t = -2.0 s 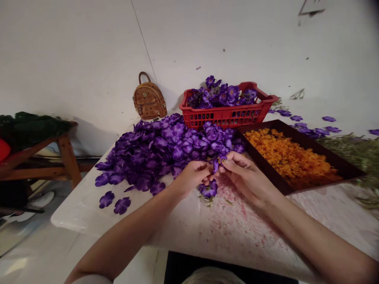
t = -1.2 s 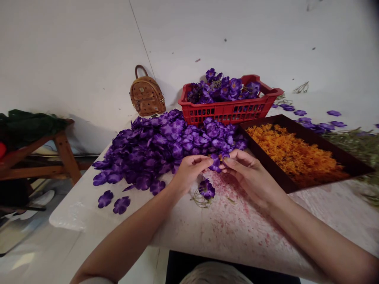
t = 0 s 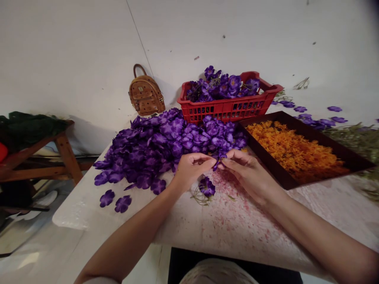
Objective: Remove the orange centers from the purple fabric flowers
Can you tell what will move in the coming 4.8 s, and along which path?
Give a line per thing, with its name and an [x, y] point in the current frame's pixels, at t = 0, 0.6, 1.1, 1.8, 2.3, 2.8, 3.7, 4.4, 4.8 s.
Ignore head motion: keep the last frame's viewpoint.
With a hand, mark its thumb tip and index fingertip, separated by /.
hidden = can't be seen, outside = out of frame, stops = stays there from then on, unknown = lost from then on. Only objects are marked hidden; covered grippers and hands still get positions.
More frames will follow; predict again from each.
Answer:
purple fabric flower petal layer: [216, 164] [216, 165] [214, 162] [204, 159] [209, 163] stops
small purple and orange flower center: [222, 157] [222, 158] [219, 157] [213, 153] [213, 159] [213, 157] [218, 153] stops
left hand: [215, 162]/[215, 163] [217, 163]/[216, 163] [216, 160]/[215, 164] [209, 152]/[210, 157] [211, 160]/[211, 163] [211, 159]/[211, 163] [207, 156]/[206, 158] [217, 164]/[217, 157] [210, 155]/[206, 164]
right hand: [221, 159]/[227, 166] [221, 160]/[228, 166] [218, 157]/[226, 164] [212, 155]/[217, 161] [214, 161]/[212, 168] [214, 160]/[215, 167] [217, 156]/[221, 162] [221, 154]/[228, 162] [220, 154]/[228, 162]

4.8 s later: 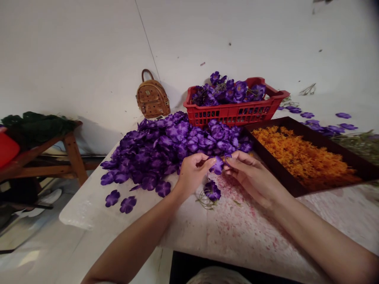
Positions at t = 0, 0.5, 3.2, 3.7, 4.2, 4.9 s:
purple fabric flower petal layer: [217, 166] [212, 168] hidden hidden [182, 154] [202, 166]
small purple and orange flower center: [227, 158] [224, 161] hidden hidden [263, 165] [241, 163]
left hand: [217, 159]/[212, 167] [216, 156]/[206, 172] unknown

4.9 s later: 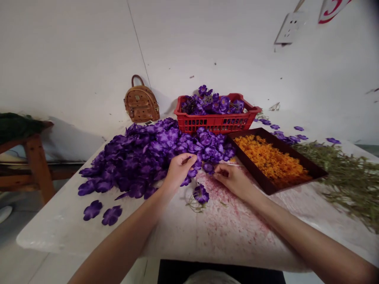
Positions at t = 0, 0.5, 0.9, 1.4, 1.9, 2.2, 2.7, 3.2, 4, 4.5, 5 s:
purple fabric flower petal layer: [192, 170] [204, 163] [203, 165] [201, 163] [201, 166] [205, 169] [205, 170] [204, 166] [205, 169] stops
small purple and orange flower center: [226, 167] [218, 167] [216, 164] [207, 159] [212, 161] [211, 162] [213, 163] [219, 158] [212, 163] stops
left hand: [199, 158]/[198, 161] [206, 165]/[203, 160] [206, 158]/[198, 169] [205, 161]/[202, 165] [203, 163]/[203, 163] [208, 165]/[205, 168] [208, 165]/[205, 169] [204, 162]/[200, 164] [208, 164]/[206, 165] stops
right hand: [215, 175]/[218, 179] [218, 167]/[223, 173] [217, 163]/[222, 170] [207, 159]/[210, 166] [212, 160]/[216, 165] [212, 162]/[216, 168] [212, 161]/[217, 168] [219, 158]/[221, 164] [212, 163]/[215, 169] stops

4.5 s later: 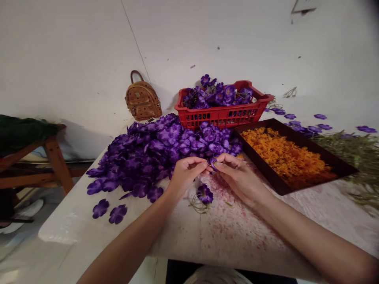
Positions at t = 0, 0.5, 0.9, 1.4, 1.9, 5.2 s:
purple fabric flower petal layer: [208, 167] [209, 167] [209, 167] [210, 167] [193, 176] [202, 168]
small purple and orange flower center: [214, 163] [214, 161] [213, 162] [214, 163] [221, 167] hidden
right hand: [213, 163]/[216, 168] [214, 162]/[216, 168] [213, 163]/[214, 169] [213, 163]/[215, 170] [221, 173]/[227, 177] [226, 159]/[222, 161]

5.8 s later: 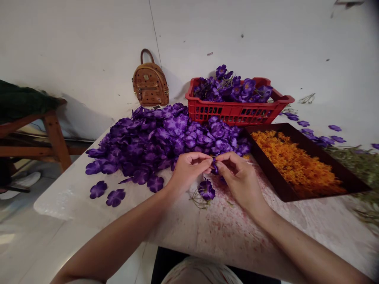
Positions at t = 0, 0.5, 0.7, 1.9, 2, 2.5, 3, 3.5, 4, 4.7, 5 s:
right hand: [218, 162]/[215, 163] [219, 163]/[216, 164] [219, 163]/[216, 165] [221, 161]/[224, 167] [222, 161]/[224, 167] [222, 163]/[220, 164] [221, 163]/[220, 165] [221, 163]/[220, 166] stops

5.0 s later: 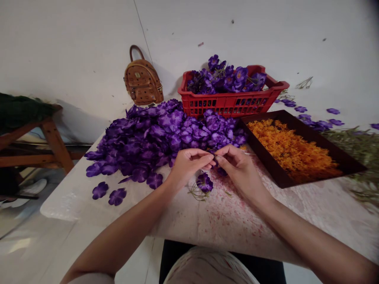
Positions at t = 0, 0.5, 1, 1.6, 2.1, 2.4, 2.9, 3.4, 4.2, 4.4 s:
left hand: [216, 156]/[213, 159] [214, 155]/[213, 159] [213, 156]/[212, 159] [214, 156]/[213, 160] [213, 155]/[214, 160] [214, 156]/[212, 160] [206, 153]/[205, 154] [212, 154]/[209, 156] [212, 156]/[212, 158] [213, 155]/[212, 159]
right hand: [215, 156]/[216, 161] [215, 157]/[215, 160] [215, 157]/[215, 160] [215, 157]/[215, 160] [215, 157]/[216, 160] [215, 157]/[215, 161] [230, 146]/[232, 151] [218, 155]/[215, 156] [216, 158]/[213, 162] [215, 158]/[212, 162]

